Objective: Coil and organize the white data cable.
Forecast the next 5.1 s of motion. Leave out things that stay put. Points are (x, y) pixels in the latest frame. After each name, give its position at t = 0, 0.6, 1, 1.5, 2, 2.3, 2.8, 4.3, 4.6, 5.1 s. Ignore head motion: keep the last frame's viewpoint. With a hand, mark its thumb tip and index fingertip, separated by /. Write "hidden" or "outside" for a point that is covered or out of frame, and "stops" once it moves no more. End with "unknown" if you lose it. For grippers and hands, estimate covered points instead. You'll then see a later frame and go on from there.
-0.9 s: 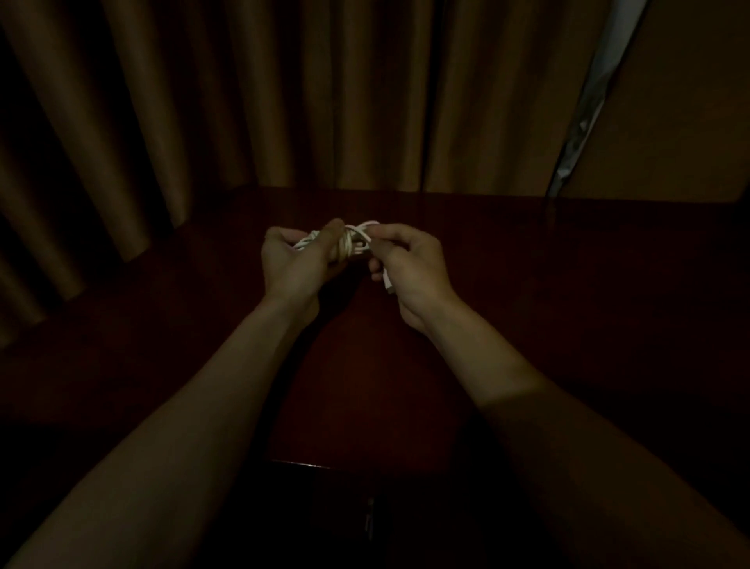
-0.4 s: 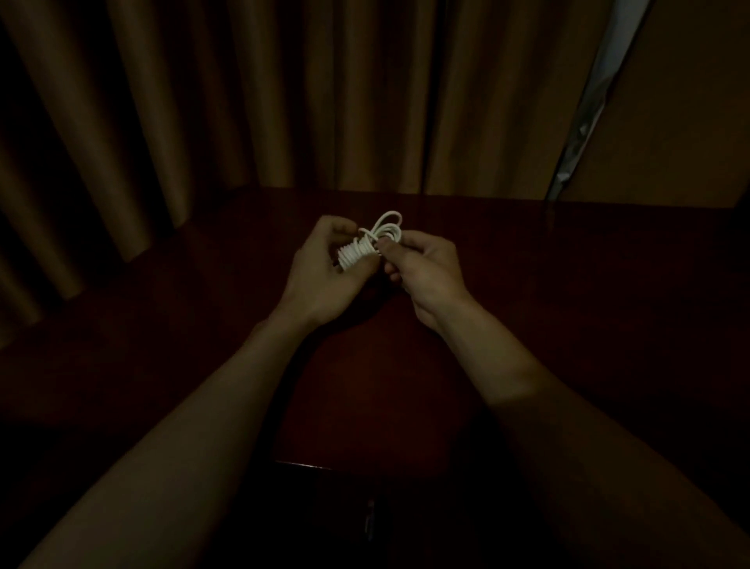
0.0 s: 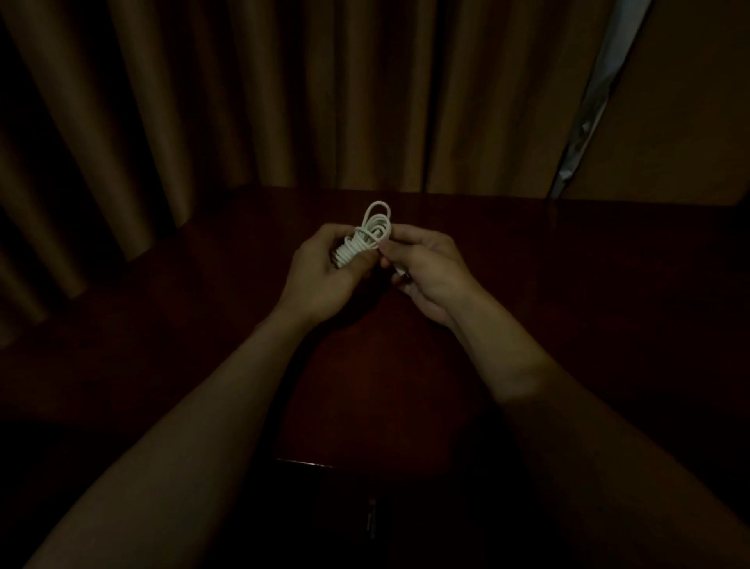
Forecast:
white data cable: (362, 239) (349, 235) (357, 240) (362, 245) (362, 245) (364, 245) (357, 245) (367, 253) stops
left hand: (371, 250)/(362, 233) (350, 236)/(351, 231) (361, 220)/(369, 232) (370, 235)/(366, 233) (369, 246)/(362, 208) (367, 243)/(366, 209) (363, 240)/(360, 209) (375, 249)/(381, 217) (385, 262)/(388, 224) (385, 265)/(384, 228)
right hand: (378, 244)/(368, 231) (376, 256)/(376, 237) (372, 237)/(386, 230) (386, 240)/(396, 242) (380, 241)/(383, 250) (381, 237)/(391, 227) (381, 232)/(390, 232) (385, 234)/(372, 235) (391, 235)/(392, 238) (381, 232)/(378, 243)

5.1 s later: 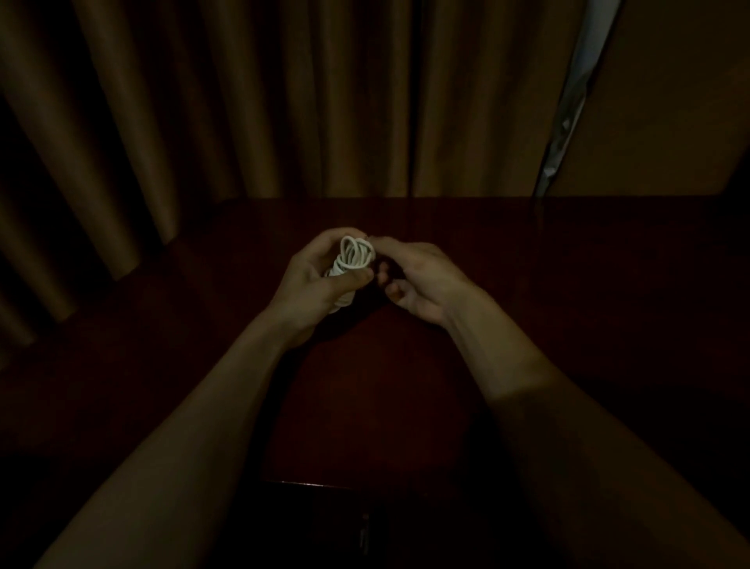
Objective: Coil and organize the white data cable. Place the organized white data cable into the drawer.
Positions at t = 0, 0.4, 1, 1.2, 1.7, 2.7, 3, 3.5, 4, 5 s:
white data cable: (349, 269) (347, 270) (365, 268) (366, 285) (360, 459) outside outside outside outside hidden
dark wooden drawer with ring pull: hidden hidden hidden outside outside outside outside outside (262, 537) outside
left hand: (370, 275)/(367, 238) (367, 273)/(363, 240) (375, 283)/(361, 248) (379, 309)/(367, 259) (347, 482)/(337, 382) outside unknown
right hand: (364, 242)/(361, 253) (368, 251)/(357, 259) (398, 249)/(389, 246) (389, 283)/(388, 236) (379, 446)/(371, 380) outside outside outside outside/(544, 393) (484, 520)/(535, 349)

